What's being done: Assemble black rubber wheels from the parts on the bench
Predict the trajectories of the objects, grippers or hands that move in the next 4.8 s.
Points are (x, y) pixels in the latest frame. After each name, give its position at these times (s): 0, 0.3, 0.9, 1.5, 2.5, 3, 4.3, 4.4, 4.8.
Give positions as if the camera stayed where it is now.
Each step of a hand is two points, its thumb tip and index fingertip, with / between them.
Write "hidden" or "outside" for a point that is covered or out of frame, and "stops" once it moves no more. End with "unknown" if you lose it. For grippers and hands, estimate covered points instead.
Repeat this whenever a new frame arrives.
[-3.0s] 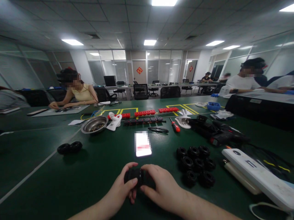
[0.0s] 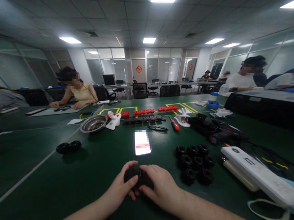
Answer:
left hand: (137, 173)/(135, 163) (138, 178)/(135, 162) (137, 178)/(136, 163) (137, 177)/(136, 165) (137, 180)/(135, 162) (136, 177)/(135, 162) (136, 172)/(136, 165) (136, 174)/(136, 164) (137, 183)/(136, 161)
right hand: (143, 189)/(138, 170) (140, 183)/(143, 181) (140, 187)/(142, 177) (140, 193)/(139, 172) (140, 190)/(144, 181) (139, 188)/(142, 175) (141, 192)/(140, 175) (139, 195)/(139, 173) (139, 186)/(146, 184)

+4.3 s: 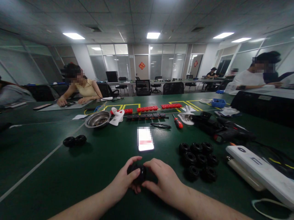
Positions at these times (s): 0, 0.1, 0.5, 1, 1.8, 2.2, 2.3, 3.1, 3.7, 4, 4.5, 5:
left hand: (140, 167)/(140, 160) (141, 168)/(140, 159) (141, 177)/(140, 156) (141, 170)/(138, 157) (141, 169)/(140, 159) (140, 174)/(139, 159) (139, 167)/(140, 158) (141, 172)/(141, 156) (141, 173)/(137, 153) (142, 169)/(139, 156) (140, 172)/(138, 154) (141, 172)/(138, 155)
right hand: (145, 186)/(144, 170) (143, 188)/(143, 168) (143, 180)/(150, 178) (142, 184)/(146, 173) (143, 188)/(144, 168) (143, 182)/(148, 179) (143, 187)/(146, 176) (142, 191)/(142, 170) (143, 183)/(146, 175) (145, 184)/(143, 168) (145, 182)/(143, 169) (144, 183)/(143, 167)

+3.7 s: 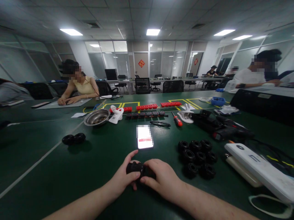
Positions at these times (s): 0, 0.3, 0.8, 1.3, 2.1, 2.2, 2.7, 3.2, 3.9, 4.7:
right hand: (143, 180)/(145, 172) (145, 181)/(142, 165) (144, 179)/(143, 167) (143, 181)/(142, 164) (143, 180)/(142, 168) (143, 181)/(142, 169) (143, 183)/(141, 160) (145, 181)/(139, 161) (145, 181)/(139, 162) (142, 187)/(141, 164)

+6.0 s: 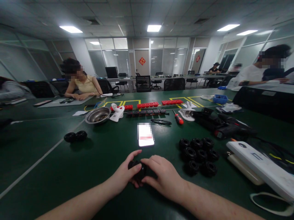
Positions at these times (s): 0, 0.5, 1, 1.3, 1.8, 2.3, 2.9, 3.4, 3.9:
left hand: (142, 163)/(140, 153) (141, 164)/(139, 150) (142, 168)/(139, 149) (143, 164)/(140, 153) (143, 171)/(140, 150) (142, 171)/(140, 151) (142, 168)/(140, 152) (140, 172)/(141, 152) (148, 189)/(148, 160)
right hand: (145, 182)/(141, 164) (145, 180)/(141, 162) (144, 176)/(143, 165) (144, 182)/(141, 164) (144, 181)/(141, 163) (141, 183)/(142, 164) (144, 181)/(140, 162) (145, 176)/(142, 160) (145, 178)/(142, 163)

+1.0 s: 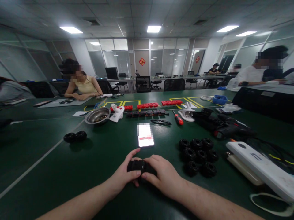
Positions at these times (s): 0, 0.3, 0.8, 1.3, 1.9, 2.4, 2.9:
black rubber wheel: (141, 168) (140, 170) (141, 170) (140, 169) (140, 169) (142, 168) (144, 173)
left hand: (141, 168)/(139, 149) (142, 164)/(140, 153) (142, 171)/(140, 150) (142, 171)/(140, 151) (142, 168)/(140, 152) (140, 172)/(140, 152) (148, 189)/(147, 161)
right hand: (143, 176)/(143, 165) (144, 182)/(140, 165) (143, 181)/(141, 163) (141, 183)/(142, 164) (144, 181)/(140, 162) (144, 176)/(142, 160) (145, 179)/(142, 163)

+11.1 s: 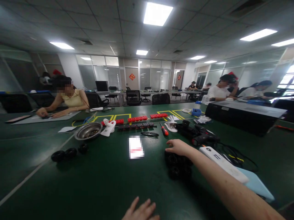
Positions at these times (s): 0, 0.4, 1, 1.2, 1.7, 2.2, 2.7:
black rubber wheel: (169, 153) (155, 153) (130, 182) (126, 186) (133, 175) (133, 172) (130, 179)
right hand: (167, 147)/(167, 144) (152, 154)/(154, 151) (127, 175)/(131, 179) (126, 176)/(127, 185) (135, 164)/(133, 176) (129, 180)/(131, 169) (127, 180)/(127, 174)

